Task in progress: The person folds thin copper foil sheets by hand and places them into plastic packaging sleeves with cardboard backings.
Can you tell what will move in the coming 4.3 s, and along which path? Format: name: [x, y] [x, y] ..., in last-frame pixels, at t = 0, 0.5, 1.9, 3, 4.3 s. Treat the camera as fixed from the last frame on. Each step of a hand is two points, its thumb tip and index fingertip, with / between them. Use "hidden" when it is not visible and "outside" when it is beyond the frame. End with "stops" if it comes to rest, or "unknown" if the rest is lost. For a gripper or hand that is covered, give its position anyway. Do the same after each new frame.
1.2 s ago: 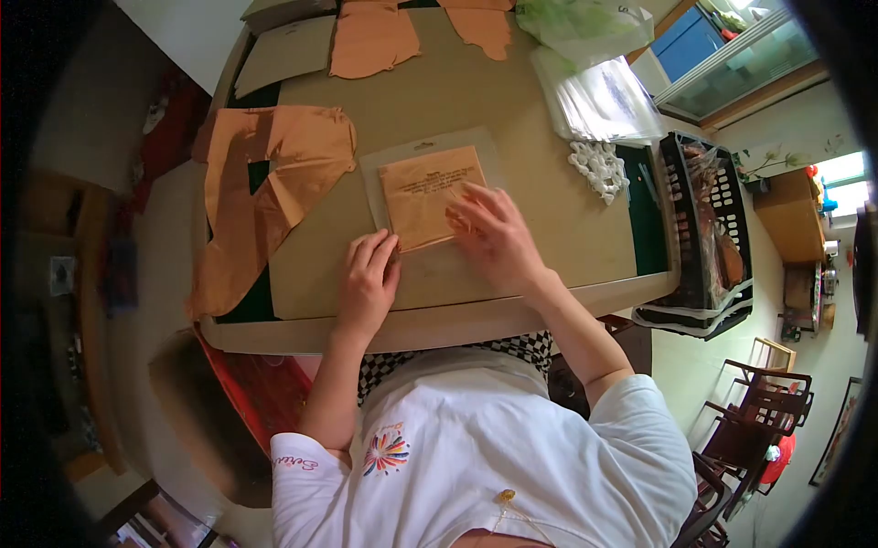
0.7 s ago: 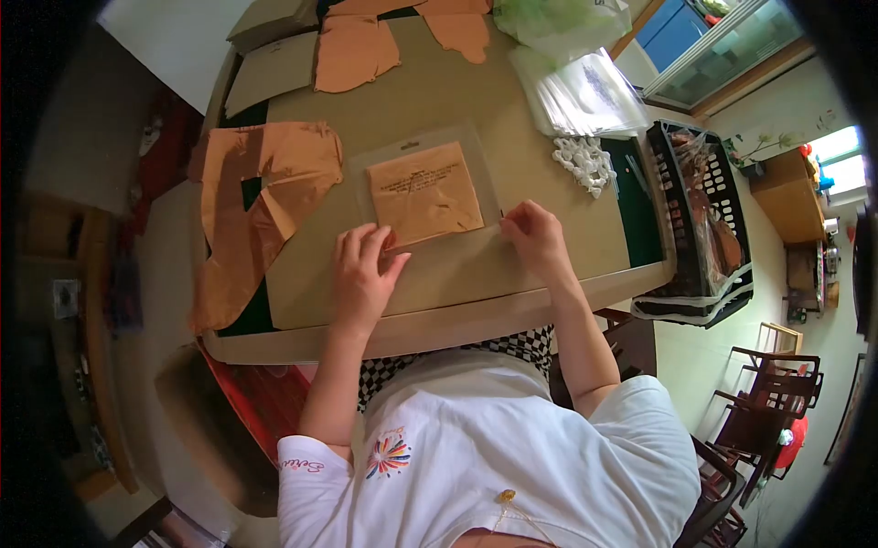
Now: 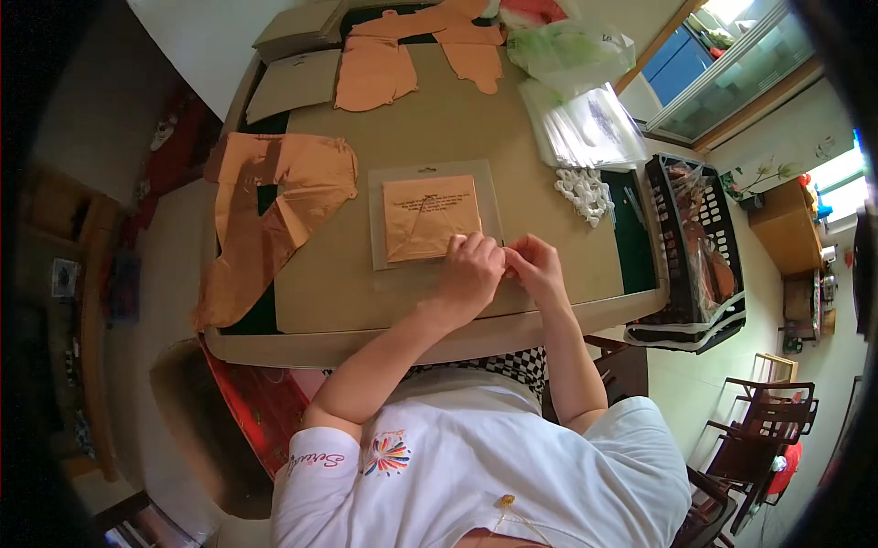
left hand: [497, 263]/[493, 263] [179, 202]/[187, 192] [390, 278]/[385, 275] [386, 255]/[381, 257] [378, 248]/[361, 230]
right hand: [505, 248]/[509, 254] [515, 249]/[517, 253] [501, 251]/[504, 247] [501, 251]/[500, 237] [507, 239]/[507, 235]

